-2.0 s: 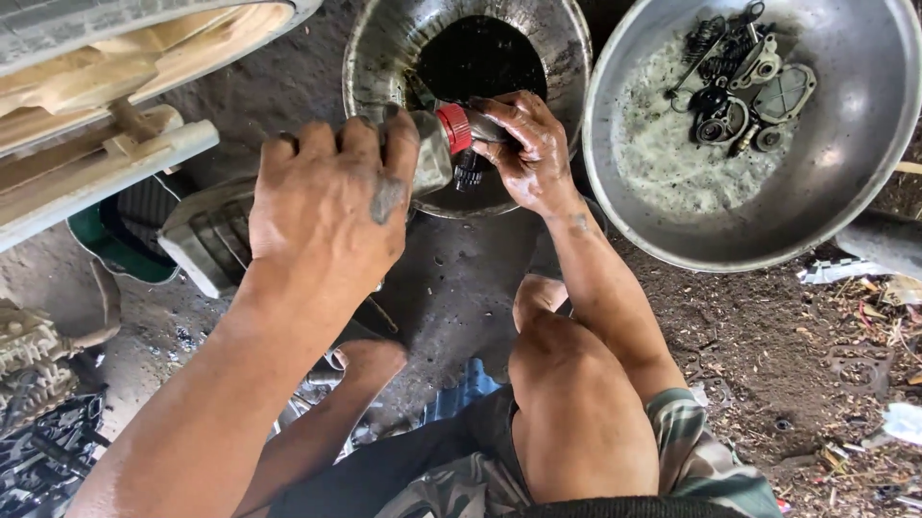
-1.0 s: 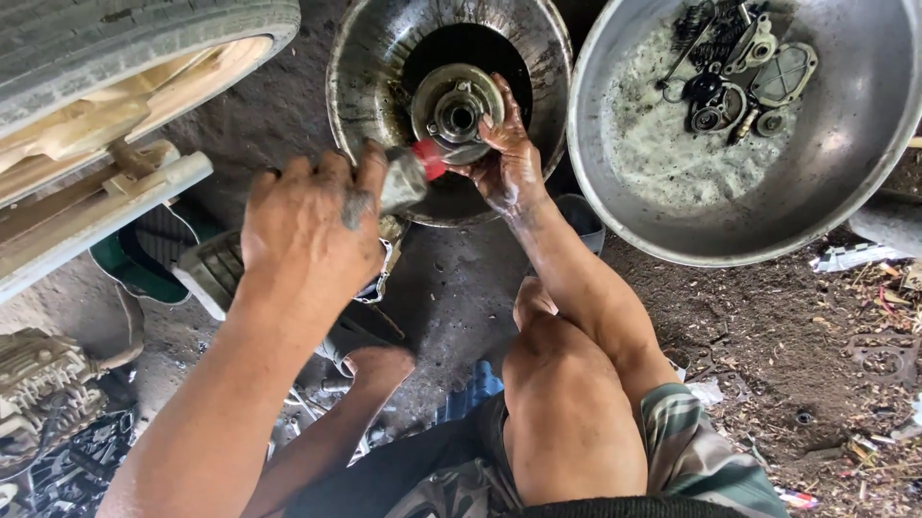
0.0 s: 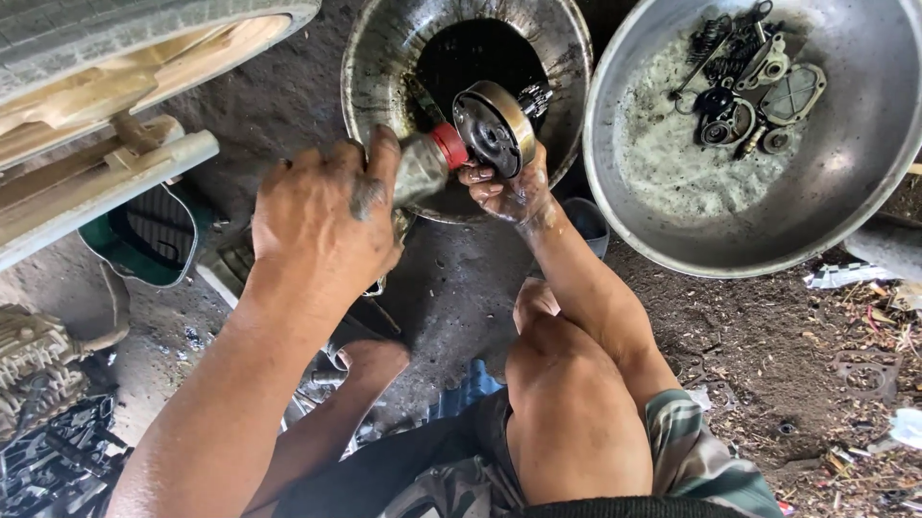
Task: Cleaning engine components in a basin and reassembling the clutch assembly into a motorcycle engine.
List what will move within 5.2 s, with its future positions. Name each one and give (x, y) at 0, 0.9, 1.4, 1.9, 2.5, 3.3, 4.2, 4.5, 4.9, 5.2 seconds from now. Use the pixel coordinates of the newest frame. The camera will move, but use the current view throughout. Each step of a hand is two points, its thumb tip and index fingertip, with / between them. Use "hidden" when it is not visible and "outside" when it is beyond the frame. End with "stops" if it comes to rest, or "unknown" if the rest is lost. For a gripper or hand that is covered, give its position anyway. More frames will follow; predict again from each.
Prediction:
plastic bottle with red cap: (329, 216) (207, 325) (215, 313) (223, 300) (223, 300) (223, 300) (223, 300) (223, 300) (223, 300) hidden
steel clutch drum with geared shaft: (497, 127) (469, 124) (528, 124) (572, 9) (506, 53) (431, 141) (503, 282) (539, 370) (643, 300) (858, 386)
orange air blow gun with long nozzle and hose: hidden hidden hidden hidden hidden outside (892, 204) (909, 316) (736, 331) (691, 335)
left hand: (383, 222)/(373, 124) (204, 351)/(163, 334) unknown
right hand: (516, 131)/(471, 135) (483, 131)/(490, 78) (558, 122)/(564, 79) (575, 38)/outside (513, 79)/outside outside (773, 272)/outside (750, 499)/(653, 154) (776, 274)/(734, 198) outside

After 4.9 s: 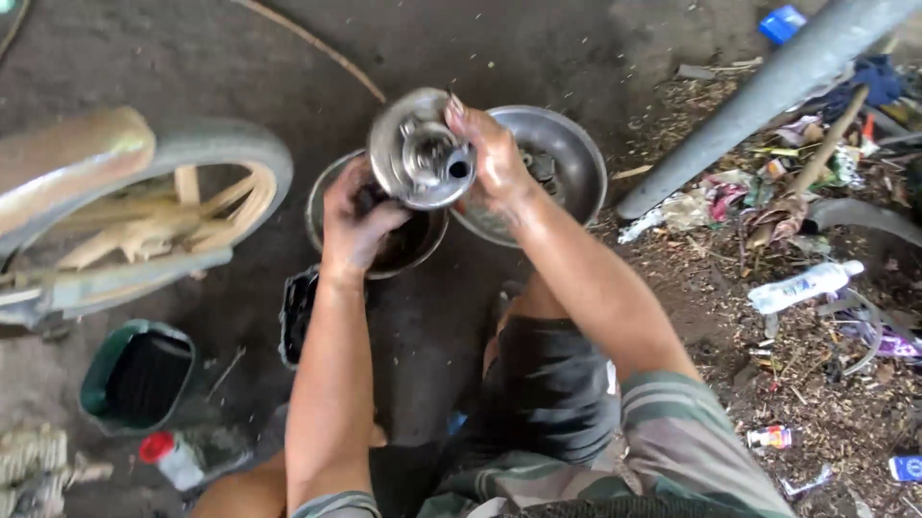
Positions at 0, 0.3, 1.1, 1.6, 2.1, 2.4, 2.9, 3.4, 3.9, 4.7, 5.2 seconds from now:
steel clutch drum with geared shaft: (422, 148) (507, 149) (665, 125) (653, 135) (646, 139) (648, 140) (652, 148) (633, 153) (641, 138) (625, 139) (629, 144)
orange air blow gun with long nozzle and hose: (456, 145) (474, 188) (509, 270) (495, 257) (499, 262) (500, 260) (491, 262) (493, 253) (488, 254) (483, 253) (479, 259)
left hand: (424, 206)/(392, 161) (487, 209)/(470, 194) (518, 277)/(509, 251) (502, 255)/(493, 247) (516, 268)/(497, 258) (514, 266)/(500, 256) (509, 269)/(496, 263) (511, 262)/(501, 263) (505, 269)/(492, 257) (499, 271)/(492, 260) (491, 267)/(485, 260)
right hand: (458, 124)/(441, 115) (567, 174)/(527, 123) (697, 133)/(677, 117) (683, 140)/(656, 128) (657, 140)/(654, 140) (649, 143)/(656, 147) (673, 148)/(678, 144) (651, 150)/(660, 140) (644, 141)/(653, 140) (611, 150)/(634, 134) (614, 156)/(622, 143)

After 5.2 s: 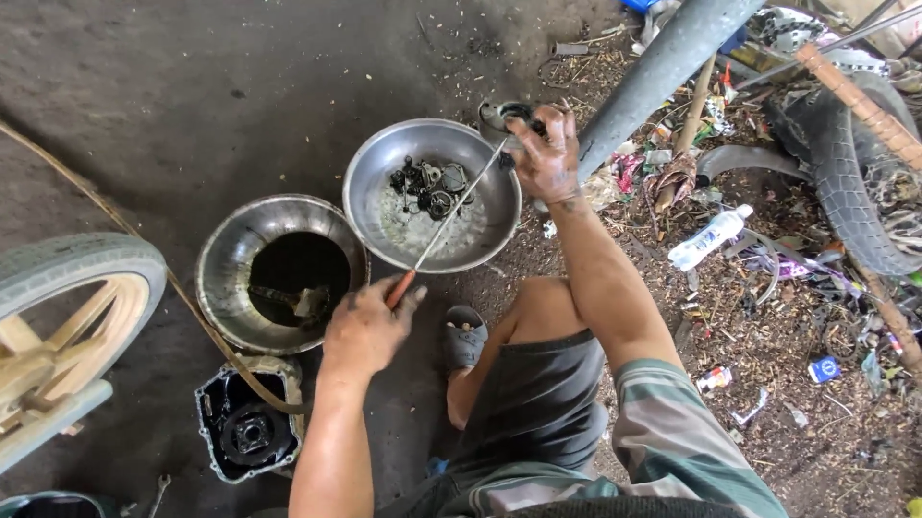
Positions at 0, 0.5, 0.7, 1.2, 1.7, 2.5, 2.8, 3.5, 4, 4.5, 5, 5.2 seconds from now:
steel clutch drum with geared shaft: (516, 122) (525, 142) (520, 143) (524, 148) (517, 151) (537, 133) (571, 100) (580, 110) (571, 113) (575, 103) (558, 97) (590, 91)
orange air blow gun with long nozzle and hose: (399, 289) (389, 278) (377, 255) (369, 231) (391, 236) (352, 247) (393, 274) (411, 261) (426, 249) (405, 243) (419, 265) (354, 244)
left hand: (415, 296)/(405, 287) (408, 287)/(400, 284) (398, 273)/(393, 285) (400, 251)/(390, 268) (415, 250)/(407, 256) (382, 263)/(379, 272) (411, 284)/(407, 276) (428, 269)/(424, 273) (443, 263)/(430, 275) (432, 264)/(430, 262) (435, 277)/(428, 262) (385, 244)/(363, 244)
right hand: (505, 137)/(509, 122) (517, 151)/(522, 145) (528, 153)/(519, 155) (526, 162)/(520, 159) (527, 161)/(518, 161) (545, 131)/(552, 123) (594, 99)/(573, 112) (554, 94)/(538, 90) (558, 111)/(529, 81) (567, 107)/(541, 100) (561, 102)/(536, 111) (594, 102)/(567, 92)

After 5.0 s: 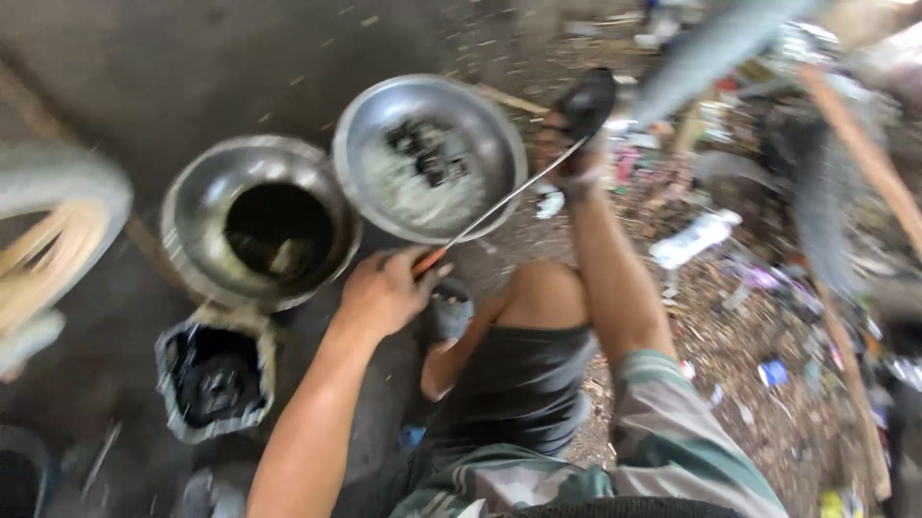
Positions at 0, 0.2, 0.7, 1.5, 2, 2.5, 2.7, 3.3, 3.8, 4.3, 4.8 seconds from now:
steel clutch drum with geared shaft: (588, 105) (617, 106) (562, 85) (458, 161) (448, 141) (258, 214) (158, 376) (283, 398) (293, 386) (263, 448) outside
orange air blow gun with long nozzle and hose: (426, 262) (374, 232) (182, 348) (271, 466) (270, 439) (350, 462) stops
black clutch basket assembly with ring gear: (216, 386) (216, 386) (216, 386) (216, 386) (216, 386) (216, 386) (216, 386) (202, 416) (217, 398) (106, 469) outside
left hand: (438, 275)/(429, 256) (397, 235)/(368, 231) (248, 349)/(215, 304) (318, 440)/(313, 420) (302, 434)/(298, 441) (271, 420)/(263, 424) (234, 422)/(226, 430) (232, 403)/(205, 418) (241, 384)/(215, 405) (162, 455)/(154, 443) outside
right hand: (588, 111)/(563, 115) (620, 118)/(594, 102) (572, 92)/(533, 81) (550, 151)/(505, 125) (501, 117)/(440, 88) (316, 169)/(241, 166) (166, 267)/(166, 314) (263, 375)/(259, 380) (271, 360)/(273, 359) (236, 390)/(213, 380) (169, 481)/outside

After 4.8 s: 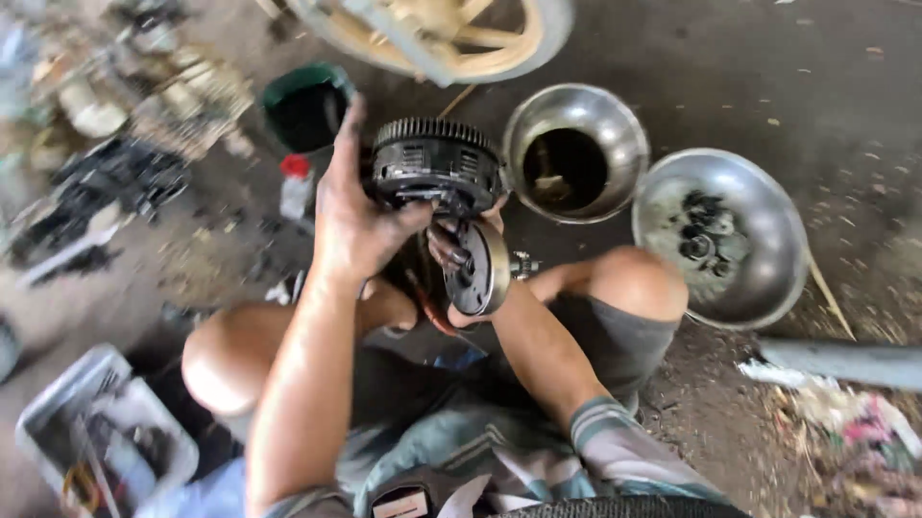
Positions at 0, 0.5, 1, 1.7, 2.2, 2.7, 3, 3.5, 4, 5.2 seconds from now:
steel clutch drum with geared shaft: (478, 268) (454, 310) (655, 215) (368, 266) (78, 271) (66, 263) outside hidden hidden hidden
black clutch basket assembly with ring gear: (436, 167) (342, 247) (140, 340) outside outside outside outside (440, 199) (471, 212) (687, 284)
left hand: (427, 214)/(366, 109) (358, 279)/(286, 209) (146, 406)/(115, 392) outside outside outside outside (437, 238)/(408, 198) (463, 226)/(448, 216) (587, 228)/(571, 221)
right hand: (503, 208)/(457, 235) (433, 222)/(405, 271) (726, 166)/(680, 152) (364, 257)/(360, 231) (92, 216)/(113, 226) (68, 215)/(107, 209) (60, 249)/(92, 218) (505, 259)/(474, 207) (487, 234)/(494, 217) (654, 294)/(683, 298)

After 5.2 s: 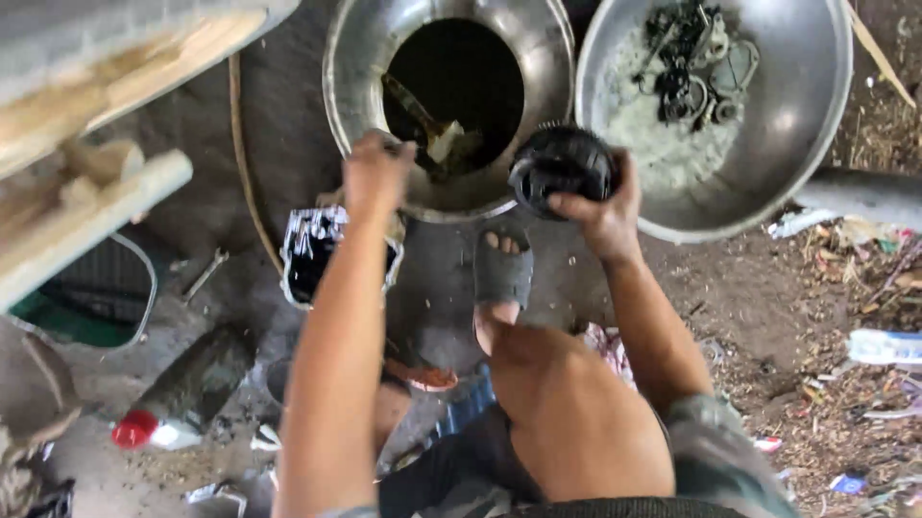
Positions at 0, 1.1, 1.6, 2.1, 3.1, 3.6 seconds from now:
black clutch basket assembly with ring gear: (565, 173) (488, 149) (490, 146) (494, 153) (515, 123) (506, 128)
paintbrush with yellow handle: (429, 127) (401, 143) (446, 145) (431, 149) (515, 156) (469, 165)
left hand: (411, 144)/(390, 147) (404, 156)/(406, 132) (457, 163)/(463, 141) (466, 171)/(458, 146) (523, 136)/(538, 124) (485, 177)/(483, 147)
right hand: (541, 200)/(586, 155) (488, 173)/(503, 134) (489, 167)/(501, 125) (486, 176)/(505, 136) (503, 154)/(540, 122) (514, 150)/(547, 108)

